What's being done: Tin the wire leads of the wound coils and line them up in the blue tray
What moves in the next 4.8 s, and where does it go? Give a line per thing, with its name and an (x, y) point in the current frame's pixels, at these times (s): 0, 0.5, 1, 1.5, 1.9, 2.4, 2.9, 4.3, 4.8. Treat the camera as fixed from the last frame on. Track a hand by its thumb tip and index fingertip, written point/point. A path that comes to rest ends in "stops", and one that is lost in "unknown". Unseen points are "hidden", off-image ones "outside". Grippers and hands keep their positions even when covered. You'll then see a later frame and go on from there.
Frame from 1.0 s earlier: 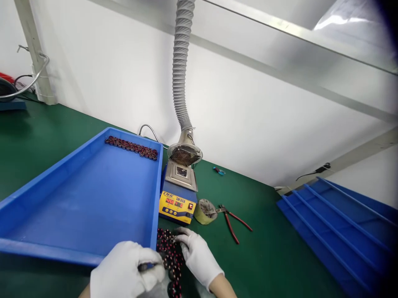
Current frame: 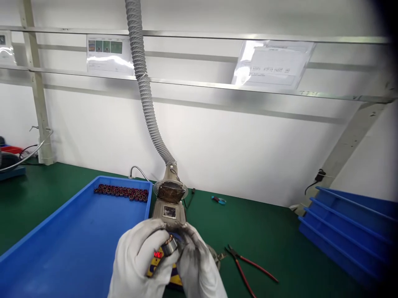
wound copper coil: (169, 245) (174, 252) (170, 243) (165, 254) (164, 254) (165, 251) (167, 256) (170, 262) (168, 259)
left hand: (165, 248)/(164, 233) (166, 257)/(171, 241) (161, 252)/(167, 238) (157, 254)/(161, 249) (161, 256)/(164, 255) (147, 241)/(151, 243) (163, 258)/(167, 251) (157, 264)/(167, 260) (170, 245)/(175, 235)
right hand: (190, 243)/(180, 228) (168, 258)/(172, 247) (170, 248)/(172, 233) (166, 251)/(168, 241) (164, 254)/(163, 240) (172, 252)/(167, 238) (173, 253)/(166, 242) (168, 244)/(168, 244) (164, 270)/(161, 269)

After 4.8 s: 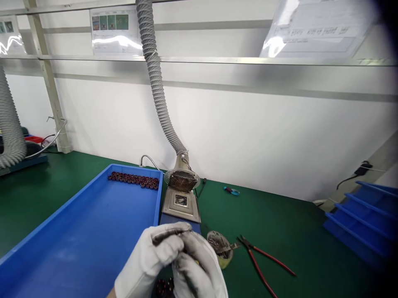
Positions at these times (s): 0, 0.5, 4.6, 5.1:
wound copper coil: (183, 249) (181, 246) (171, 204) (124, 208)
left hand: (186, 237)/(191, 226) (175, 236)/(176, 227) unknown
right hand: (180, 259)/(177, 260) (184, 257)/(184, 258) (167, 213)/(173, 205) (120, 207)/(122, 206)

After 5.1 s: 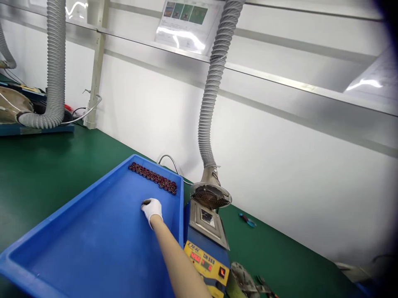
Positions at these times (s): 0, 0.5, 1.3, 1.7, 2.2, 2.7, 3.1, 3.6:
wound copper coil: hidden hidden (260, 277) outside outside (268, 287) (260, 291) outside
right hand: (141, 200)/(142, 199) (177, 239)/(174, 229) (253, 281)/(245, 259) outside outside/(273, 279) (267, 277)/(246, 266) (259, 278)/(253, 269) outside/(279, 283)

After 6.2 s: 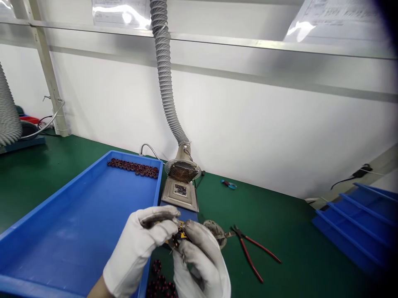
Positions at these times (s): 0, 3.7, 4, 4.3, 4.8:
wound copper coil: (179, 236) (161, 196) (120, 204) (124, 182) hidden
right hand: (176, 254)/(186, 249) (158, 201)/(165, 192) (115, 209)/(117, 205) (123, 192)/(126, 189) (144, 223)/(142, 217)

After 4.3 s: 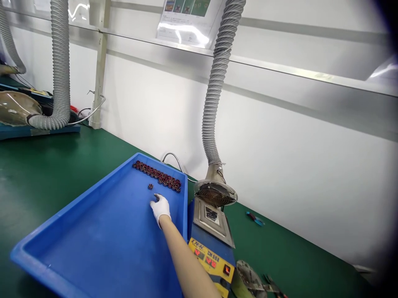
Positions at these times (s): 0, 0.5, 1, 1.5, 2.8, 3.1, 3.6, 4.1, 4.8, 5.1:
black coil with red windings: hidden hidden outside outside outside (277, 295) outside outside outside outside
right hand: (149, 199)/(151, 195) (186, 248)/(182, 239) (191, 297)/(192, 295) outside/(298, 278) outside (273, 297)/(262, 273) (261, 271)/(245, 268) (265, 294)/(243, 271) (268, 270)/(256, 272) (266, 270)/(253, 277)

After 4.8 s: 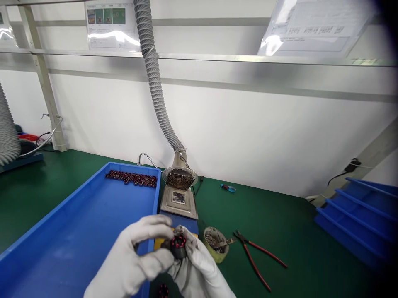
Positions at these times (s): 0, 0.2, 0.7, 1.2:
left hand: (161, 249)/(168, 236) (157, 249)/(162, 242) (156, 237)/(154, 240) (157, 225)/(154, 214)
right hand: (182, 225)/(177, 231) (180, 226)/(174, 235) (183, 241)/(185, 236) (178, 256)/(184, 255)

